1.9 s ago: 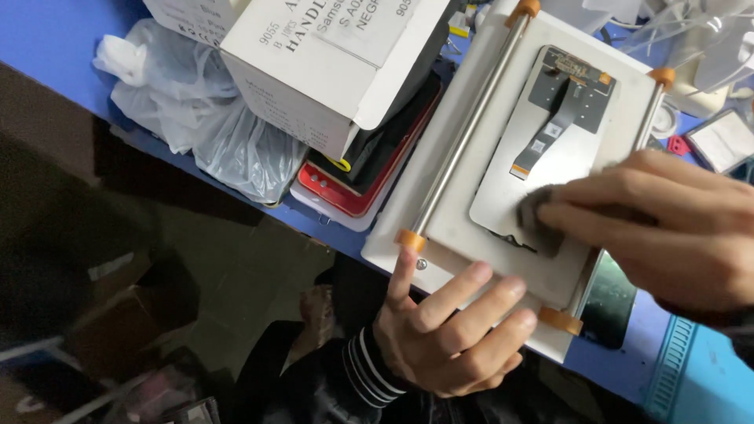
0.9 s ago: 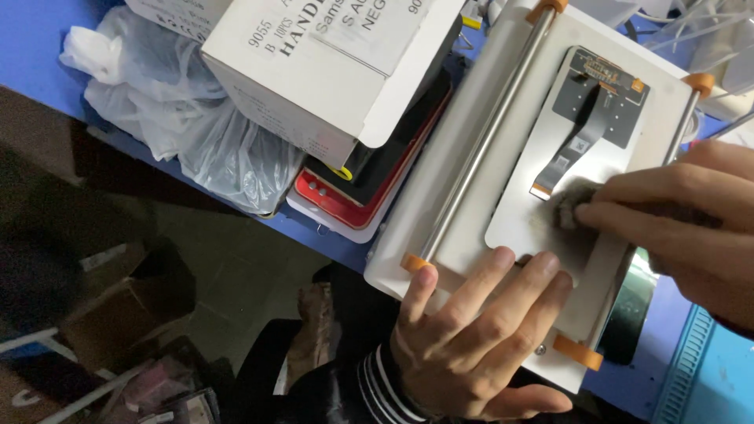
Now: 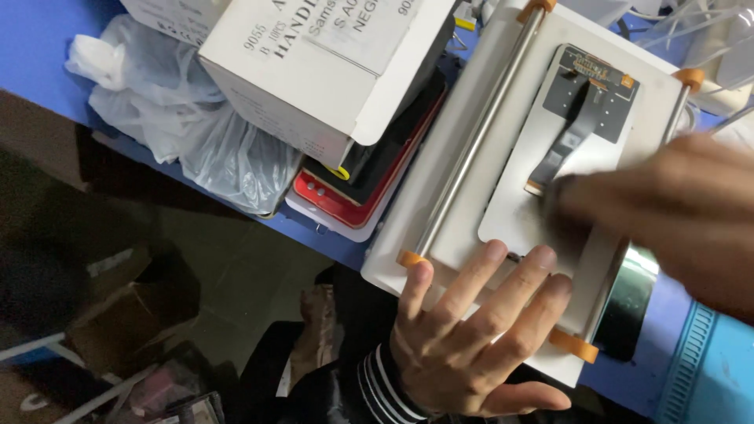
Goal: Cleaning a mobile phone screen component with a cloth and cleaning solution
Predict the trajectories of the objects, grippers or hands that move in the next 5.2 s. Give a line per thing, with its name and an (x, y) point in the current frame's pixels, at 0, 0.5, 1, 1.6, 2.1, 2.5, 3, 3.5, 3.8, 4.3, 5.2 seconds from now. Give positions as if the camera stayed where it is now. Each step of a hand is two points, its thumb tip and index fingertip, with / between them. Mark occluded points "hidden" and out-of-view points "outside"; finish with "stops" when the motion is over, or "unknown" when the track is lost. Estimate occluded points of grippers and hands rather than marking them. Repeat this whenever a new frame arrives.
small grey cleaning cloth: (561, 203) (557, 218) (556, 236) (571, 172) (582, 182) (572, 224) (585, 207) (649, 107) (597, 239) (590, 253) (593, 175)
left hand: (570, 415)/(560, 287) (569, 415)/(557, 288) (571, 419)/(559, 294) (570, 414)/(559, 290) (574, 415)/(559, 288) (578, 417)/(569, 290) (581, 418)/(567, 288) (595, 416)/(571, 286) (586, 410)/(562, 291) (590, 408)/(561, 290) (578, 415)/(560, 300)
right hand: (644, 203)/(568, 200) (653, 227)/(569, 214) (662, 243)/(572, 224) (667, 203)/(578, 193) (682, 188)/(597, 187) (704, 232)/(593, 225) (677, 217)/(603, 204) (709, 136)/(648, 120) (648, 267)/(611, 235) (628, 273)/(606, 260) (663, 222)/(593, 205)

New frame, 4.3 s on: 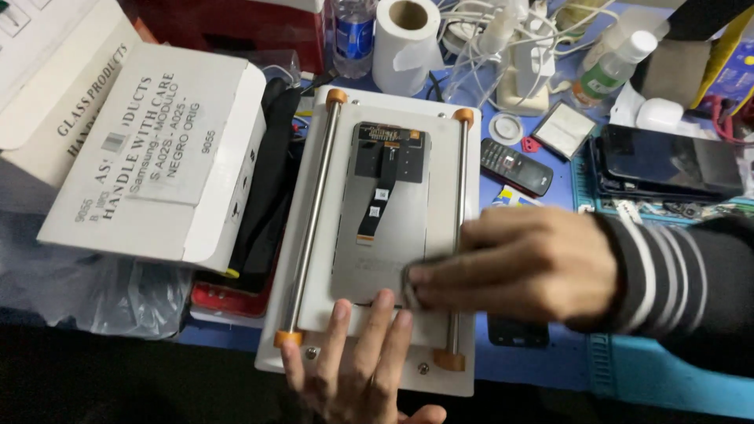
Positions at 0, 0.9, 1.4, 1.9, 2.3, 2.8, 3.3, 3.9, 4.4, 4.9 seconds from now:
small grey cleaning cloth: (413, 283) (385, 226) (321, 282) (347, 273) (344, 237) (338, 260) (339, 243) (332, 224) (383, 317) (454, 88)
left hand: (445, 416)/(406, 320) outside/(400, 330) (435, 421)/(408, 344) (392, 400)/(364, 334) (387, 399)/(356, 330) (380, 414)/(367, 302) (376, 422)/(370, 305) (380, 415)/(367, 307) (384, 416)/(362, 313) (446, 337)/(397, 223)
right hand: (446, 289)/(425, 285) (438, 247)/(394, 248) (374, 303)/(325, 284) (411, 299)/(361, 281) (389, 249)/(348, 232) (396, 278)/(345, 254) (395, 231)/(344, 234) (379, 254)/(331, 218) (448, 328)/(381, 308) (455, 97)/(429, 80)

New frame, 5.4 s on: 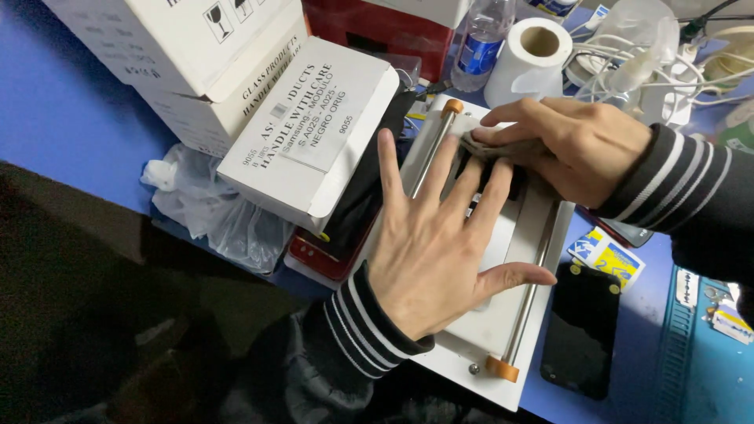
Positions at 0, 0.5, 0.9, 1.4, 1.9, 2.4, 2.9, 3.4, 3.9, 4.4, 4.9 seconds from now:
small grey cleaning cloth: (501, 145) (515, 158) (508, 150) (543, 129) (516, 150) (515, 146) (575, 147) (552, 175) (560, 185) (548, 192) (523, 186)
left hand: (554, 281)/(499, 165) (556, 286)/(482, 182) (559, 287)/(480, 193) (561, 295)/(486, 186) (563, 297)/(486, 189) (565, 296)/(492, 183) (570, 299)/(496, 179) (572, 298)/(504, 173) (573, 296)/(503, 183) (569, 295)/(505, 177) (569, 294)/(503, 176)
right hand: (516, 150)/(485, 124) (529, 166)/(511, 138) (516, 146)/(493, 126) (541, 129)/(523, 105) (506, 151)/(492, 139) (515, 146)/(508, 131) (571, 139)/(567, 122) (566, 174)/(567, 157) (570, 192)/(575, 176) (571, 218)/(551, 185) (564, 215)/(523, 186)

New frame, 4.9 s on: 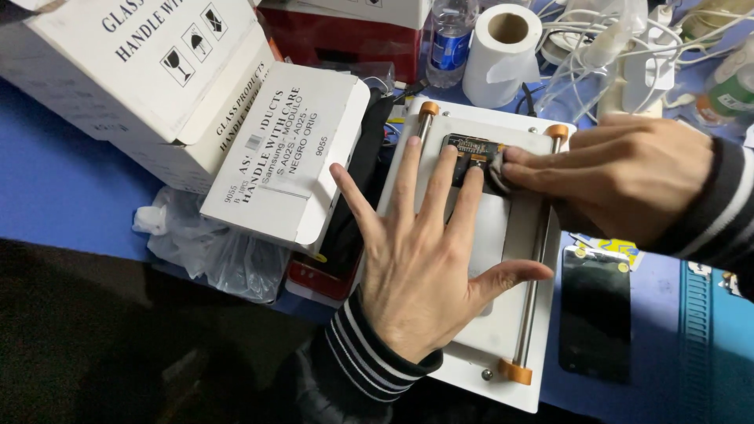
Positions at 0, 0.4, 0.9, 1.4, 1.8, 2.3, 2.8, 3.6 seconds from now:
small grey cleaning cloth: (501, 173) (499, 183) (498, 186) (496, 199) (488, 240) (498, 293) (491, 251) (449, 311)
left hand: (550, 281)/(473, 168) (548, 282)/(473, 168) (540, 284)/(469, 166) (536, 285)/(470, 170) (534, 294)/(469, 173) (511, 291)/(466, 182) (348, 378)/(356, 325) (350, 403)/(333, 391)
right hand: (547, 196)/(501, 173) (549, 190)/(492, 171) (544, 192)/(494, 168) (528, 236)/(497, 186) (526, 257)/(490, 223) (514, 294)/(487, 252) (529, 279)/(488, 248) (518, 343)/(449, 308)

